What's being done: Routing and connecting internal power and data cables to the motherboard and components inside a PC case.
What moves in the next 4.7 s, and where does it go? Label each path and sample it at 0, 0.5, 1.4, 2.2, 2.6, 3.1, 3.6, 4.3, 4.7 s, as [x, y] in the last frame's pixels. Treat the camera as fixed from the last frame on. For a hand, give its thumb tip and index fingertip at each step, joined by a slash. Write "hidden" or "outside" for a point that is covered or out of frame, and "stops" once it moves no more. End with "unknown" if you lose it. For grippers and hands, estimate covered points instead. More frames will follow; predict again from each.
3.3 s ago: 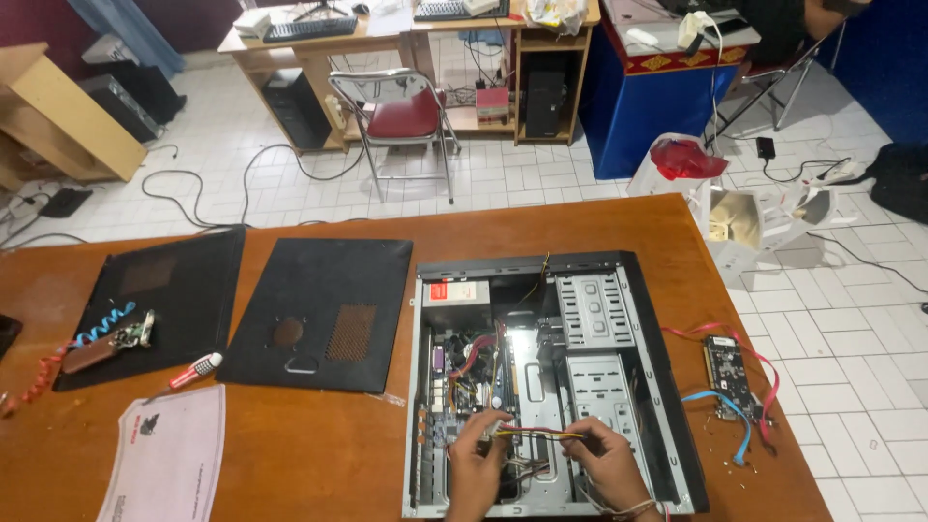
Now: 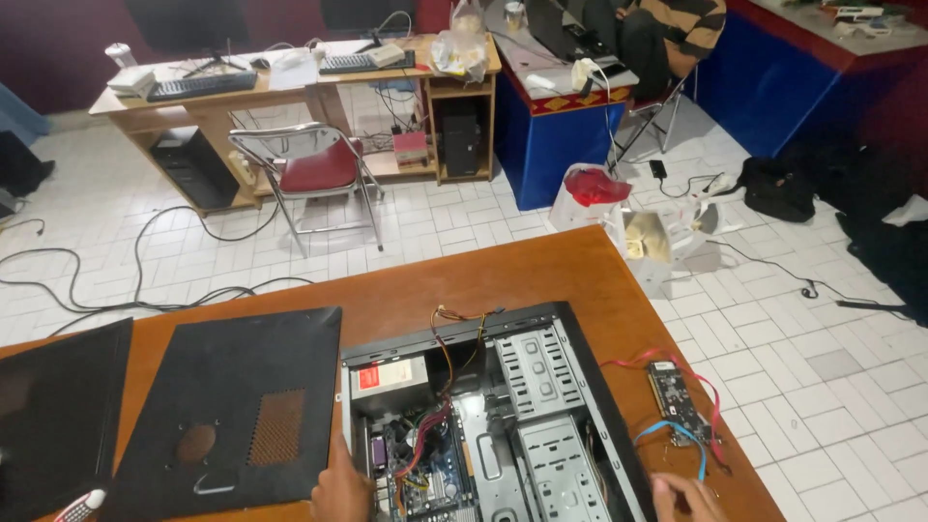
blue SATA data cable: [682, 429] [682, 429] [688, 418] [602, 455] [576, 443] [588, 445] [550, 473] [591, 476] [613, 497]
left hand: [361, 479]/[338, 433] [368, 455]/[343, 439] [361, 450]/[344, 438] outside/[506, 463] [455, 498]/[457, 506] [474, 510]/[470, 510] [445, 496]/[447, 505] outside outside
right hand: [660, 484]/[653, 478] [675, 458]/[668, 459] [685, 418]/[676, 429] [598, 461]/[581, 468] [585, 437]/[568, 453] [617, 428]/[626, 433] [578, 490]/[592, 495] [611, 489]/[602, 476] outside/[585, 460]

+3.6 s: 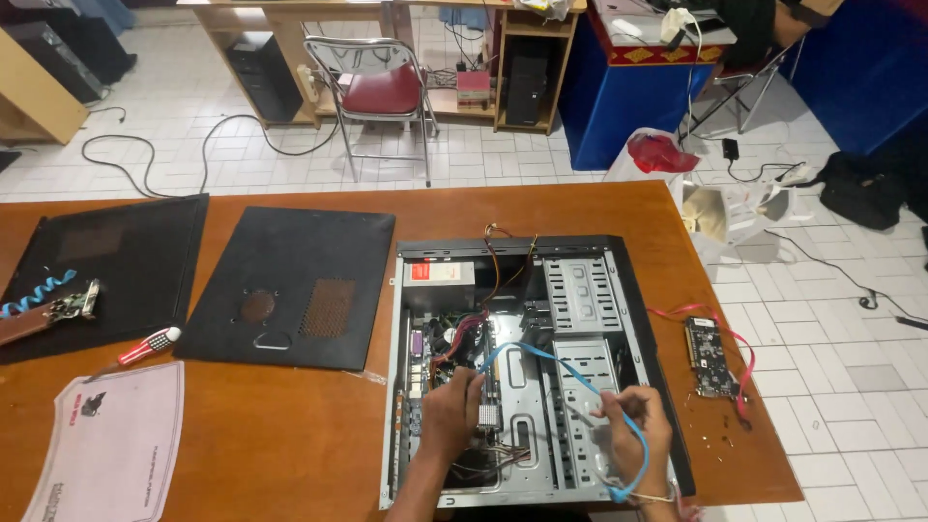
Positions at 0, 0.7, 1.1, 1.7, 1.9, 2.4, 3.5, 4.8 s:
blue SATA data cable: [580, 377] [619, 386] [638, 406] [610, 428] [618, 416] [607, 414] [605, 396] [591, 398]
thick multicolored motherboard power cable: [463, 332] [463, 332] [463, 332] [463, 332] [463, 332] [463, 332] [462, 332] [481, 333]
left hand: [478, 379]/[478, 389] [500, 417]/[509, 414] [533, 452]/[529, 464] [516, 445]/[513, 451] [521, 437]/[524, 436] [494, 406]/[496, 400] [459, 343]/[448, 325] [484, 358]/[488, 329]
right hand: [605, 394]/[617, 402] [639, 395]/[630, 387] [598, 423]/[616, 372] [514, 431]/[513, 434] [519, 418]/[521, 417] [514, 381]/[520, 386] [546, 363]/[542, 368] [531, 364]/[528, 368]

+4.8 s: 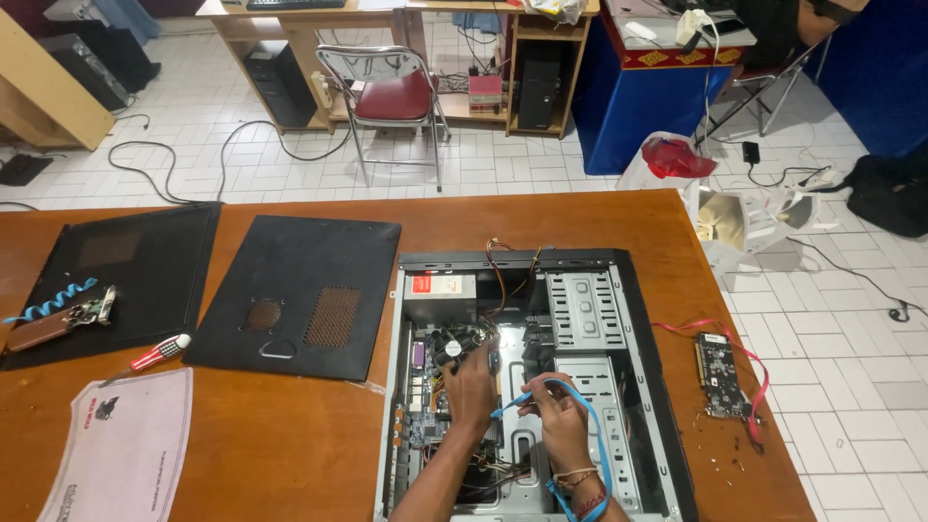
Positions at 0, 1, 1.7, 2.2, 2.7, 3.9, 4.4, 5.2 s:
blue SATA data cable: [593, 418] [583, 413] [572, 408] [560, 425] [561, 427] [578, 443] [572, 439] [585, 434]
thick multicolored motherboard power cable: [486, 345] [492, 352] [479, 353] [470, 363] stops
left hand: [487, 371]/[492, 342] [500, 387]/[489, 354] [480, 369]/[463, 341] [484, 422]/[493, 408] [493, 439]/[477, 435] [486, 429]/[475, 433] [493, 428]/[507, 430] [495, 431]/[491, 434]
right hand: [533, 381]/[529, 385] [533, 382]/[529, 387] [529, 384]/[526, 390] [511, 394]/[514, 397] [502, 402]/[506, 406] [501, 404]/[505, 407] [495, 412]/[496, 416] [505, 409]/[514, 419]

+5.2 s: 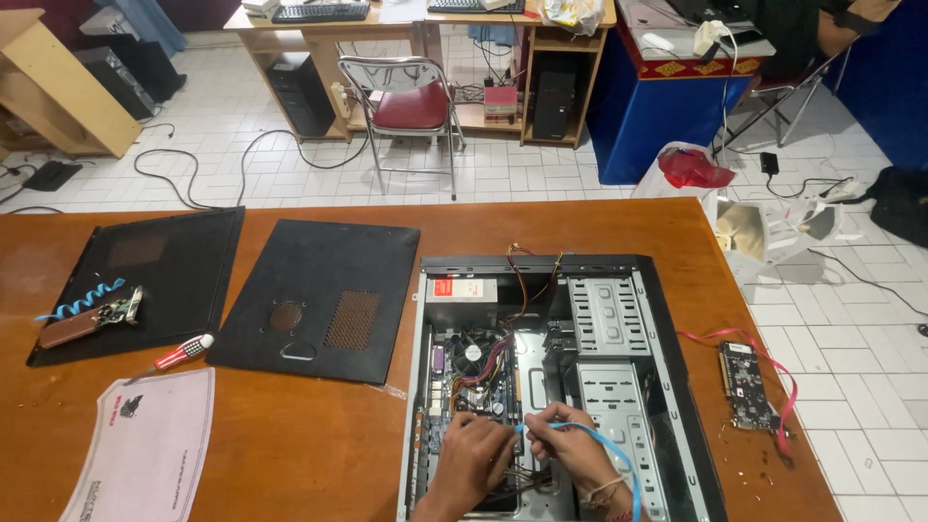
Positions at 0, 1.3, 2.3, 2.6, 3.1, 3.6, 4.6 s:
blue SATA data cable: [609, 444] [640, 449] [607, 385] [590, 450] [610, 416] [612, 441] [605, 452]
left hand: [517, 438]/[512, 441] [506, 439]/[512, 451] [520, 442]/[519, 448] [529, 430]/[535, 437] [510, 443]/[513, 441] [526, 438]/[524, 444] [527, 430]/[527, 424]
right hand: [526, 417]/[535, 427] [525, 441]/[529, 444] [532, 413]/[528, 433] stops

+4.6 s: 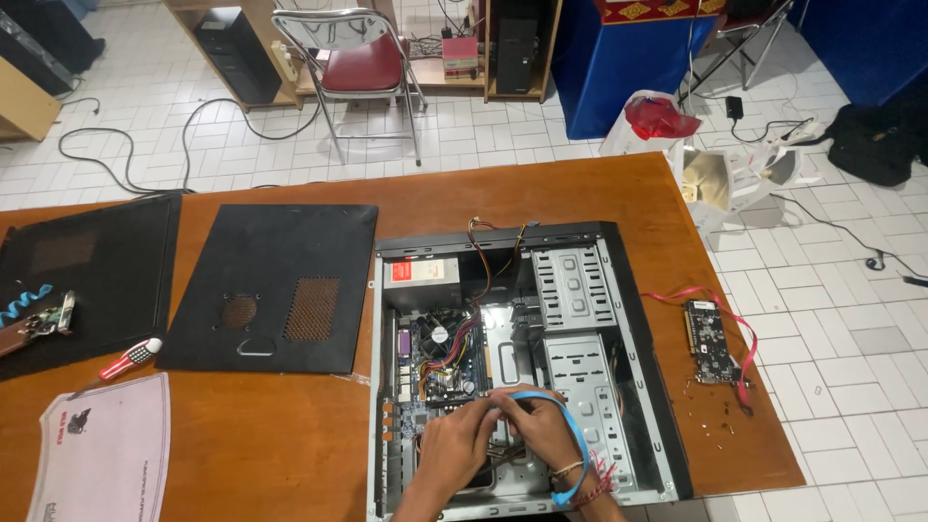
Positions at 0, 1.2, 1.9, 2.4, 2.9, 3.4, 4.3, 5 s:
blue SATA data cable: [574, 428] [565, 414] [546, 387] [560, 410] [538, 401] [526, 414] [520, 457] [526, 458]
left hand: [495, 413]/[495, 405] [495, 415]/[502, 421] [480, 409]/[486, 402] [492, 407]/[491, 422] [486, 411]/[483, 414] [512, 438]/[518, 450] [514, 451]/[529, 454] [492, 391]/[492, 376]
right hand: [494, 394]/[489, 399] [500, 394]/[503, 401] [516, 381]/[518, 379] [498, 399]/[500, 404] [532, 400]/[526, 406] [527, 408]/[530, 413] [529, 396]/[524, 402] [509, 409]/[510, 413]

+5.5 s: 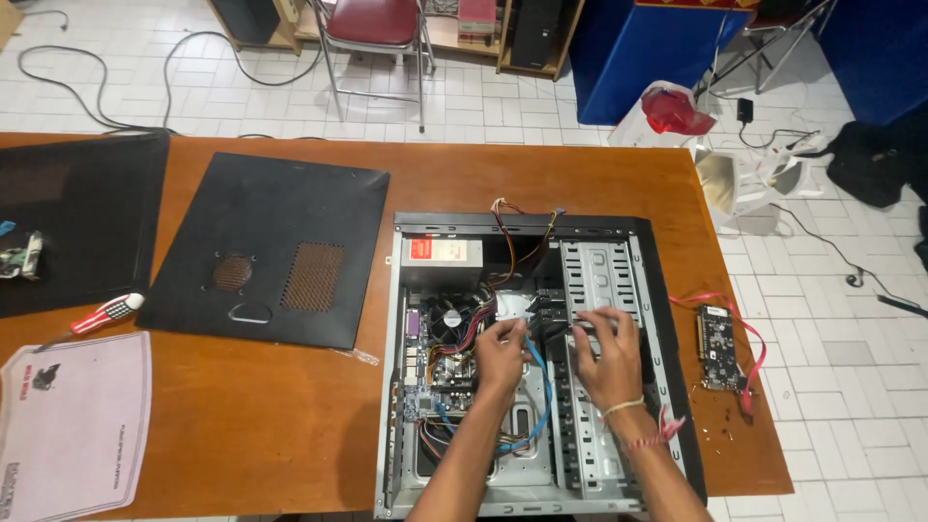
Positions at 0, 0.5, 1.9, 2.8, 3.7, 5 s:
left hand: [521, 322]/[523, 324] [527, 319]/[532, 323] [531, 324]/[531, 318] [533, 324]/[529, 316] [533, 325]/[527, 309] [531, 307]/[525, 298]

